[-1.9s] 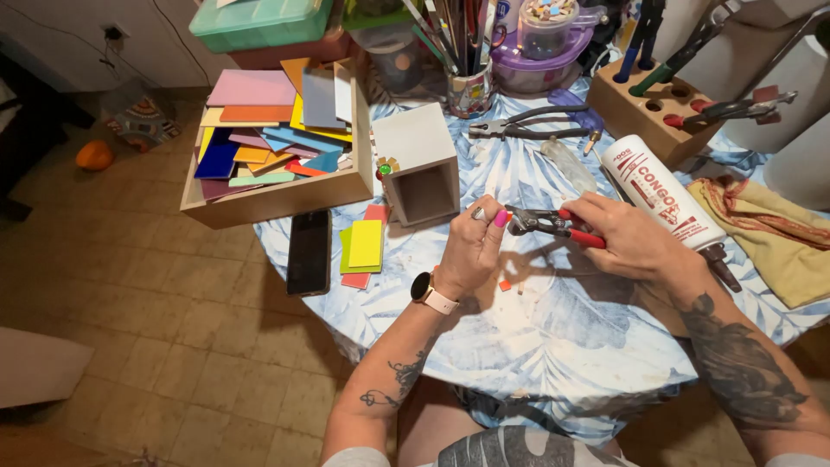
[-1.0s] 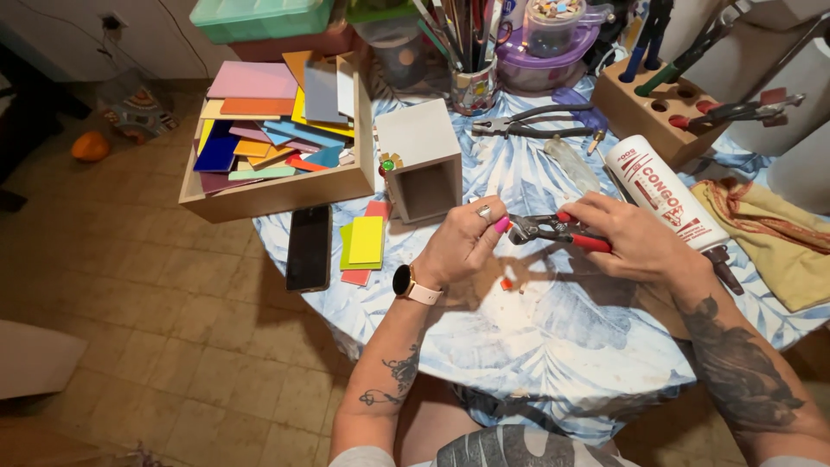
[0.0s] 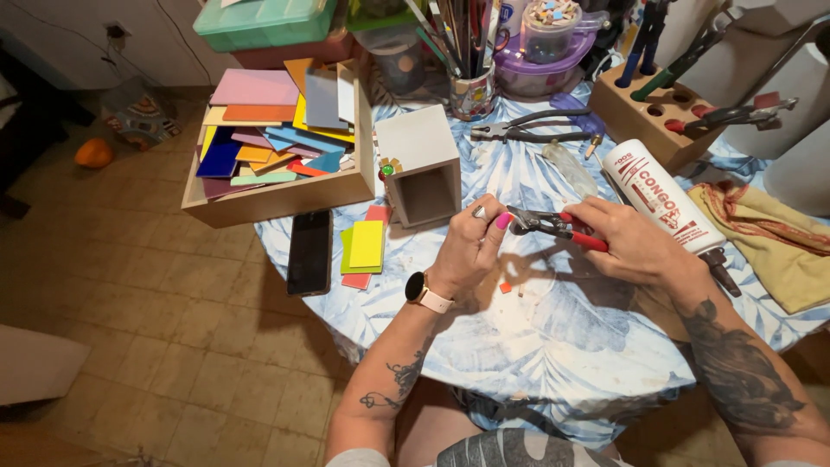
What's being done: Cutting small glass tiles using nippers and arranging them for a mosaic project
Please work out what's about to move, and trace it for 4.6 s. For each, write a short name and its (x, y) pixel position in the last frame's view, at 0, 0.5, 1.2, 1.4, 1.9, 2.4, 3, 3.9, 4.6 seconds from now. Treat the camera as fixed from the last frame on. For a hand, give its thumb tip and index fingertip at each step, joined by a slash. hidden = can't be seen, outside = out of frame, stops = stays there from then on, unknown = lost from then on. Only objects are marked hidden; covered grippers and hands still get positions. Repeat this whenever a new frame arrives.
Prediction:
right hand: (585, 251)/(562, 216) (587, 253)/(562, 213) (592, 252)/(565, 214) (592, 250)/(565, 217) (595, 251)/(565, 213) (592, 255)/(555, 214) (591, 255)/(560, 219) (591, 254)/(567, 210) (594, 245)/(577, 224)

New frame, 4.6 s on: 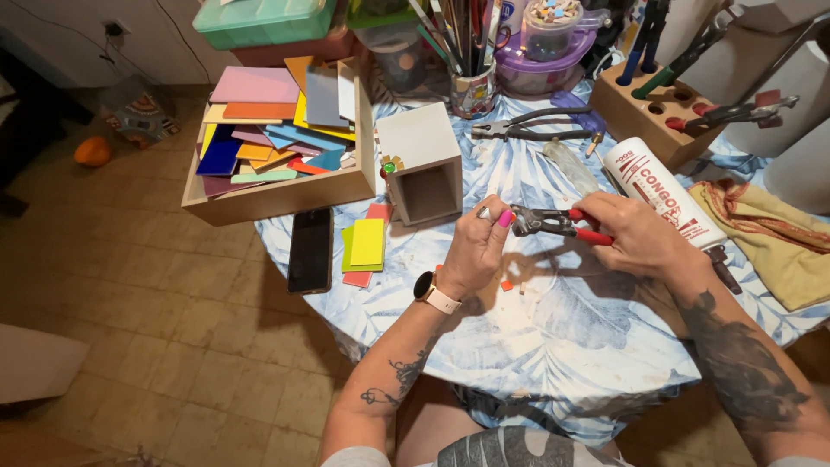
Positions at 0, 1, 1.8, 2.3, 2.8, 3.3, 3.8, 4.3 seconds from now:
right hand: (594, 242)/(577, 222) (594, 249)/(564, 211) (594, 242)/(574, 220) (592, 250)/(563, 210) (589, 248)/(566, 211) (591, 243)/(570, 211) (591, 239)/(578, 221) (594, 251)/(565, 208)

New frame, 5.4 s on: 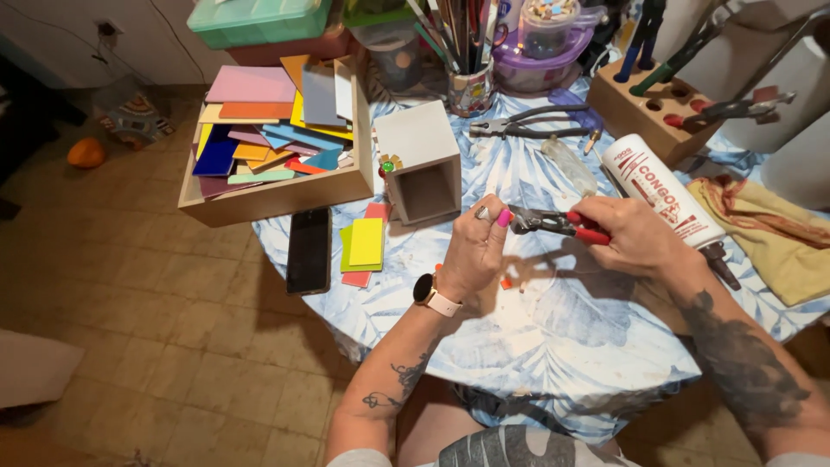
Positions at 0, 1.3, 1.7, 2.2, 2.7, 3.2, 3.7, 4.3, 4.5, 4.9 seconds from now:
red-handled tile nippers: (555, 222) (556, 227) (558, 226) (558, 225) (557, 224) (568, 209) (576, 191) (584, 175) stops
small orange glass tile: (511, 215) (515, 222) (515, 221) (514, 219) (513, 218) (507, 209) (514, 203) (510, 201) (514, 204) (438, 263)
left hand: (504, 213)/(503, 231) (512, 218)/(494, 237) (510, 217)/(498, 234) (509, 216)/(501, 235) (510, 213)/(500, 232) (501, 202)/(509, 219) (513, 203)/(524, 197) (516, 206)/(515, 187) (517, 211)/(518, 195) (441, 267)/(436, 260)
right hand: (589, 240)/(577, 228) (591, 251)/(566, 213) (595, 244)/(572, 220) (596, 251)/(566, 208) (590, 249)/(569, 211) (597, 236)/(577, 205) (575, 216)/(569, 197) (578, 219)/(586, 221) (578, 220)/(581, 215) (579, 221)/(572, 208)

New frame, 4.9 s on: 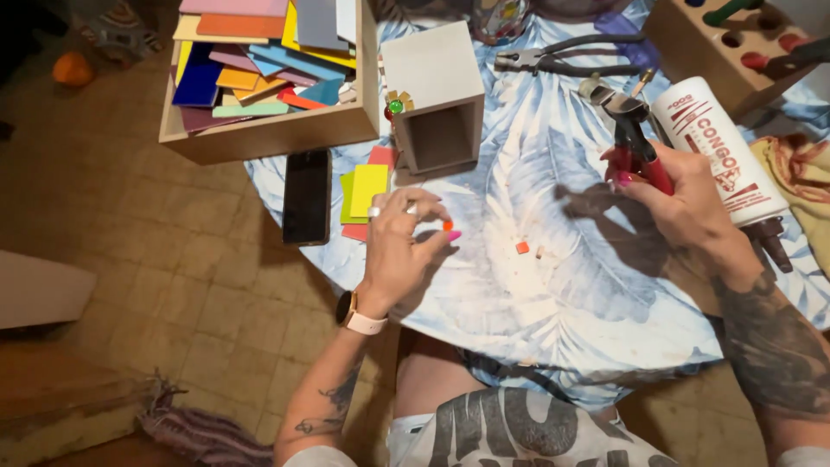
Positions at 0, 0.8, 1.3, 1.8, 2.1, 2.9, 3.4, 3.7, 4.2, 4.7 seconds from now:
red-handled tile nippers: (628, 127) (634, 130) (585, 151) (625, 124) (624, 141) (598, 161) (589, 170) (587, 170) (586, 175) (579, 178)
small orange glass tile: (523, 248) (523, 248) (523, 248) (563, 194) (546, 151) (533, 148) (540, 152) (540, 154) (532, 160) (534, 166)
left hand: (452, 230)/(446, 221) (462, 254)/(445, 229) (523, 251)/(518, 250) (559, 204)/(564, 192) (542, 159)/(548, 139) (526, 151)/(531, 136) (531, 151)/(537, 139) (531, 151)/(537, 141) (514, 145)/(525, 155) (531, 159)/(519, 184)
right hand: (616, 181)/(609, 165) (614, 178)/(594, 176) (581, 197)/(593, 190) (591, 180)/(595, 188) (617, 177)/(617, 181) (613, 188)/(614, 163) (606, 198)/(602, 161) (604, 197)/(600, 157) (607, 199)/(602, 170) (602, 207)/(595, 176)

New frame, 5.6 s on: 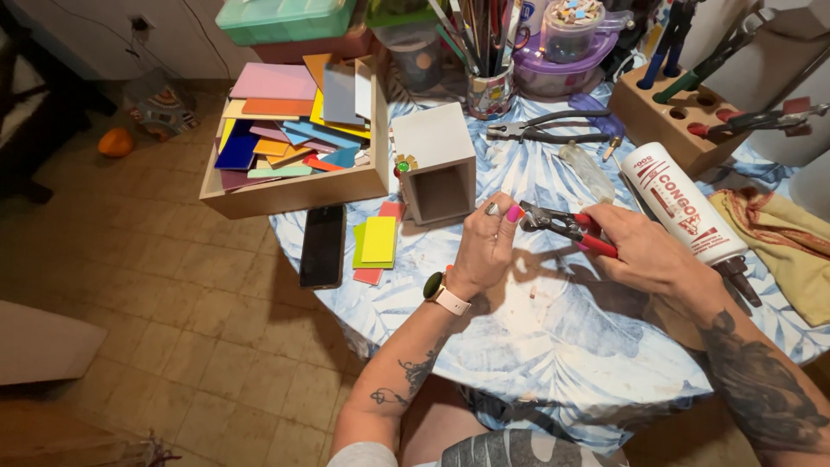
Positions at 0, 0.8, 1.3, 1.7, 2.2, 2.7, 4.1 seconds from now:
left hand: (513, 208)/(509, 229) (511, 207)/(507, 229) (512, 207)/(506, 230) (514, 208)/(510, 227) (514, 211)/(510, 228) (516, 213)/(492, 242) (518, 211)/(506, 237)
right hand: (580, 246)/(585, 235) (577, 246)/(570, 216) (576, 247)/(573, 220) (578, 249)/(574, 224) (583, 247)/(581, 231) (584, 249)/(573, 218) (583, 246)/(578, 224)

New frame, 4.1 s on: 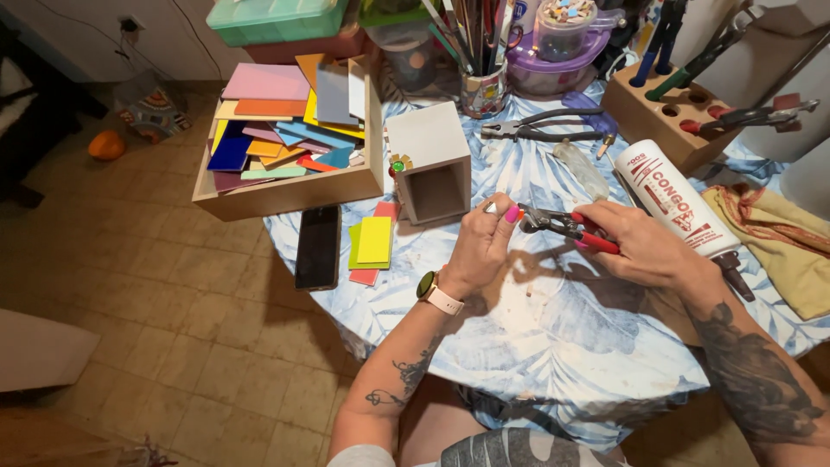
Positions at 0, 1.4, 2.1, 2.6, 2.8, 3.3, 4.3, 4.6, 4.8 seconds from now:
right hand: (579, 243)/(573, 221) (586, 253)/(569, 225) (584, 248)/(569, 215) (584, 246)/(577, 216) (600, 249)/(587, 230) (583, 251)/(569, 218) (584, 246)/(575, 221) (581, 247)/(574, 226) (595, 249)/(584, 228)

